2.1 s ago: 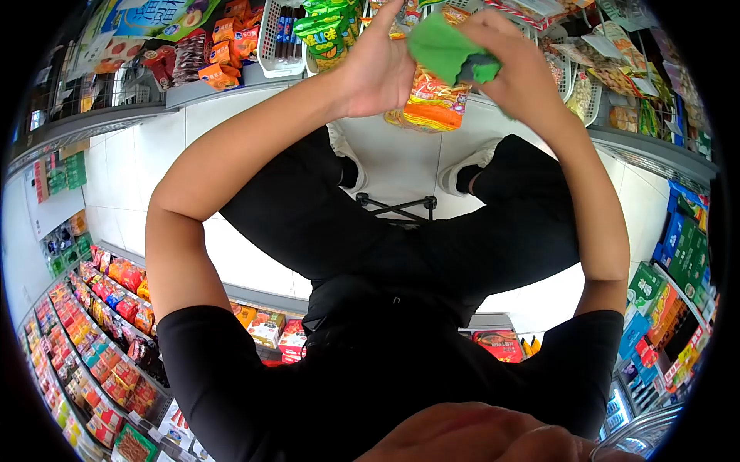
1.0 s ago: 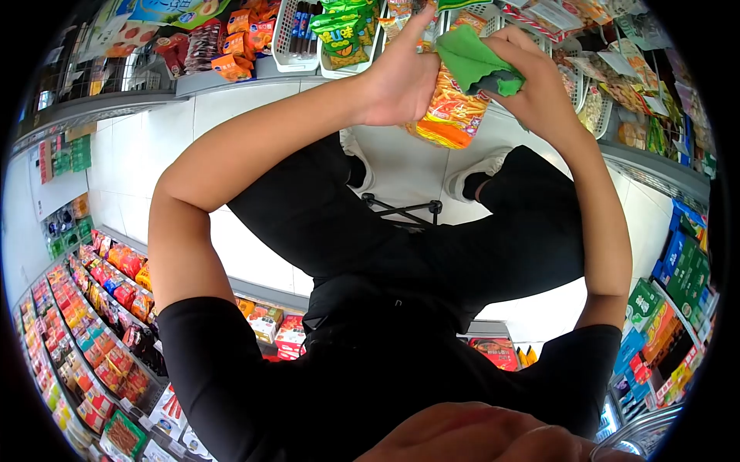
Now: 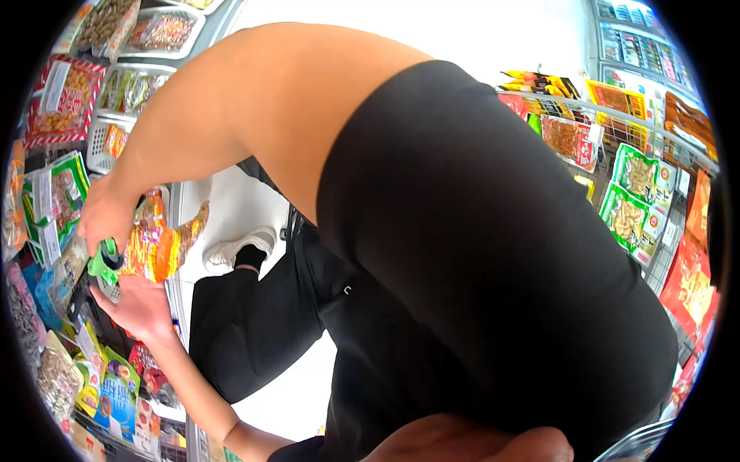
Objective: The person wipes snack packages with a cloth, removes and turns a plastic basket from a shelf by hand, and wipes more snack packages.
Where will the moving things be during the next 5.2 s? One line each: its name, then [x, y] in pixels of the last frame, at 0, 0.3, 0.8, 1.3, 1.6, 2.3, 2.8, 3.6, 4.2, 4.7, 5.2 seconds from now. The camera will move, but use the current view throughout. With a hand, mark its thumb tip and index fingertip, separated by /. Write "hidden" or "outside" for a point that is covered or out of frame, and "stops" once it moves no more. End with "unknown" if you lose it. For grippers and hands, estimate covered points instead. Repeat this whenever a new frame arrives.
green cleaning cloth: [105, 264] [100, 274] [103, 299] [104, 293] [128, 301] [125, 290] [100, 254] [82, 257] [75, 235] [84, 272] [100, 282]
strip of orange snack packets: [151, 245] [144, 257] [131, 285] [132, 293] [102, 292] [99, 292] [105, 296] [102, 286] [112, 268] [121, 279] [138, 281]
left hand: [97, 290]/[113, 250] [89, 294]/[102, 246] [88, 318]/[90, 268] [84, 326]/[80, 274] [86, 323]/[83, 271] [87, 317]/[84, 275] [104, 304]/[92, 282] [95, 298]/[92, 267] [90, 288]/[96, 261] [85, 306]/[90, 264] [86, 310]/[90, 263]
right hand: [117, 255]/[98, 256] [118, 252]/[91, 269] [107, 282]/[86, 296] [110, 276]/[89, 295] [126, 284]/[108, 308] [122, 272]/[104, 294] [102, 252]/[86, 253] [78, 271]/[78, 254] [79, 241]/[62, 236] [95, 255]/[74, 279] [107, 263]/[89, 289]

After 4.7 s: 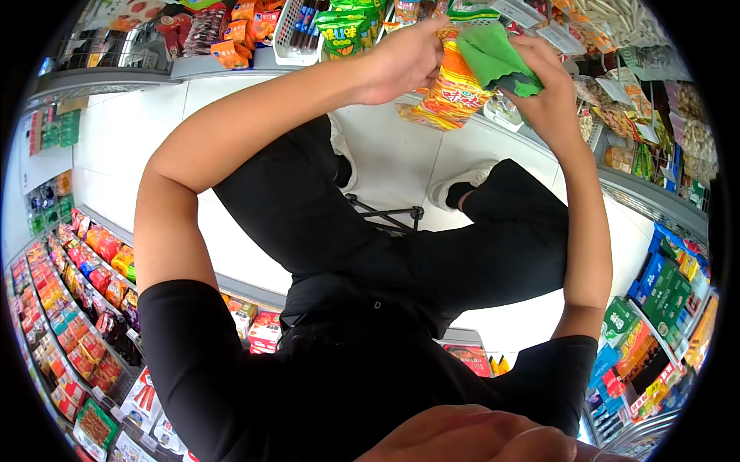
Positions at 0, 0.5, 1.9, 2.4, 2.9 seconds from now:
green cleaning cloth: [495, 58] [478, 72] [515, 72] [521, 73] [507, 71]
strip of orange snack packets: [453, 87] [449, 111] [463, 71] [468, 83] [460, 88]
left hand: [449, 19]/[474, 48] [451, 21]/[476, 49] [438, 52]/[441, 48] [475, 65]/[485, 59] [464, 65]/[479, 72]
right hand: [502, 82]/[503, 45] [492, 95]/[485, 57] [514, 58]/[505, 52] [522, 57]/[509, 57] [502, 72]/[502, 45]

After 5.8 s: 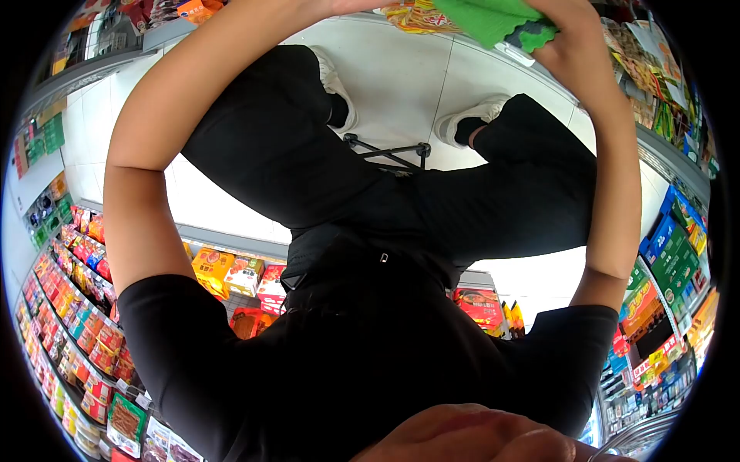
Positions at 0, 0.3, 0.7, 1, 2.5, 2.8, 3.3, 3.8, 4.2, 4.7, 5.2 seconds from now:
green cleaning cloth: hidden [487, 9] outside outside [550, 10] [537, 28] [494, 7] [550, 17] [572, 24] [542, 15] outside
strip of orange snack packets: hidden [425, 18] [439, 26] [468, 23] outside outside outside outside outside [472, 1] outside

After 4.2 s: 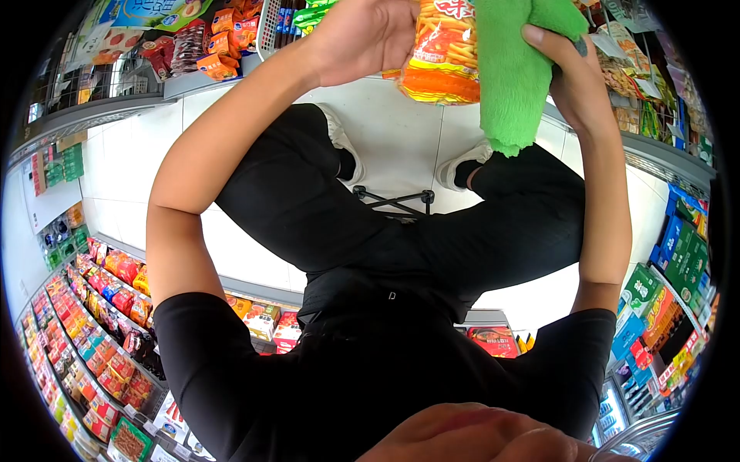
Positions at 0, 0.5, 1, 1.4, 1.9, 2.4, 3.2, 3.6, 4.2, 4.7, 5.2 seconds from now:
green cleaning cloth: [517, 60] [501, 56] [514, 20] [462, 35] [484, 24] [477, 37] [466, 41] [463, 47] [443, 74] [527, 48] [487, 53]
strip of orange snack packets: [443, 52] [438, 60] [440, 56] [433, 79] [443, 72] [442, 81] [440, 83] [431, 80] [425, 28] [425, 39] [420, 41]
left hand: outside/[478, 24] outside/[471, 13] outside/[476, 15] outside/[488, 12] outside/[488, 24] outside/[484, 30] outside/[472, 4] outside outside outside outside
right hand: [526, 35]/outside [507, 32]/[498, 22] [510, 32]/outside [473, 52]/[469, 19] [487, 45]/[481, 12] [481, 57]/[476, 20] [472, 68]/[464, 29] [475, 67]/[466, 33] [471, 76]/[456, 50] [528, 18]/[518, 13] [488, 57]/[471, 13]

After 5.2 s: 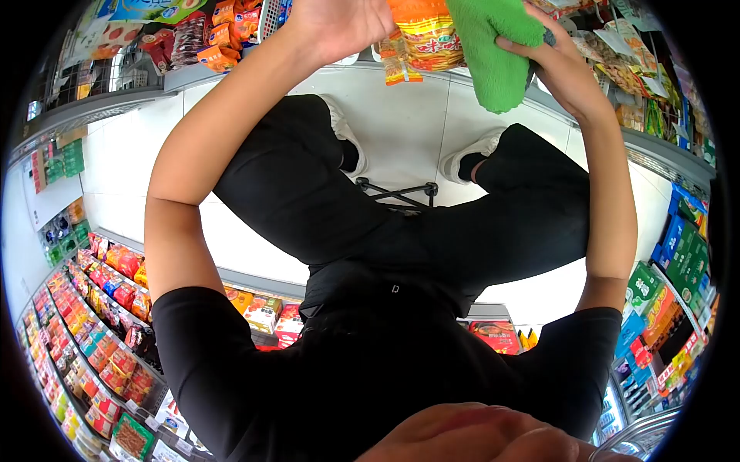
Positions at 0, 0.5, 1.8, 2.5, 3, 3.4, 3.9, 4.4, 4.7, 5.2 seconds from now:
green cleaning cloth: [496, 44] [504, 45] [500, 12] [495, 18] [480, 29] [484, 42] [464, 57] [455, 65] [455, 67] [486, 57]
strip of orange snack packets: [428, 30] [437, 26] [448, 42] [461, 55] [459, 60] [436, 31] [440, 10] [439, 17] [437, 13] outside
left hand: outside outside [458, 24]/[475, 22] outside/[495, 16] outside/[489, 10] outside outside outside outside outside
right hand: [497, 48]/[480, 4] [505, 37]/[493, 11] [508, 39]/outside [491, 38]/[486, 1] [483, 55]/[481, 18] [496, 62]/[490, 27] [486, 66]/[475, 35] [494, 76]/[463, 47] [492, 74]/[449, 47] [518, 68]/[487, 34]

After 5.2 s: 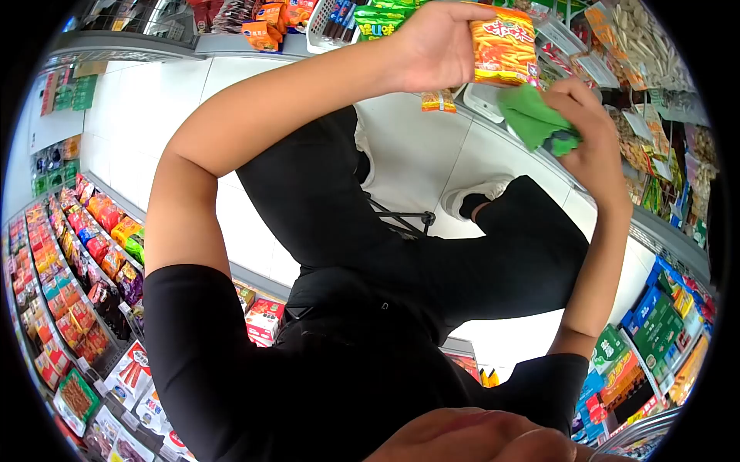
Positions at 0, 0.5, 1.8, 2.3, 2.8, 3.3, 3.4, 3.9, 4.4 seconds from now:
green cleaning cloth: [536, 119] [584, 105] [560, 142] [560, 142] [560, 142] [560, 142] [560, 142] [560, 142] hidden
strip of orange snack packets: [503, 47] [511, 50] [518, 59] [522, 65] [531, 115] [510, 145] [505, 140] [524, 112] [582, 155]
left hand: [491, 13]/[526, 24] [499, 34]/[523, 22] [479, 44]/[515, 43] [482, 60]/[524, 45] [476, 138]/[526, 90] [470, 215]/[447, 204] [468, 215]/[443, 202] [465, 189]/[444, 175] [487, 187]/[468, 157]
right hand: [557, 134]/[542, 99] [591, 97]/[576, 82] [560, 124]/[568, 118] [505, 131]/[516, 85] [503, 115]/[512, 108] [557, 104]/[554, 83] [562, 103]/[560, 83] [573, 109]/[571, 79] [613, 166]/[632, 144]

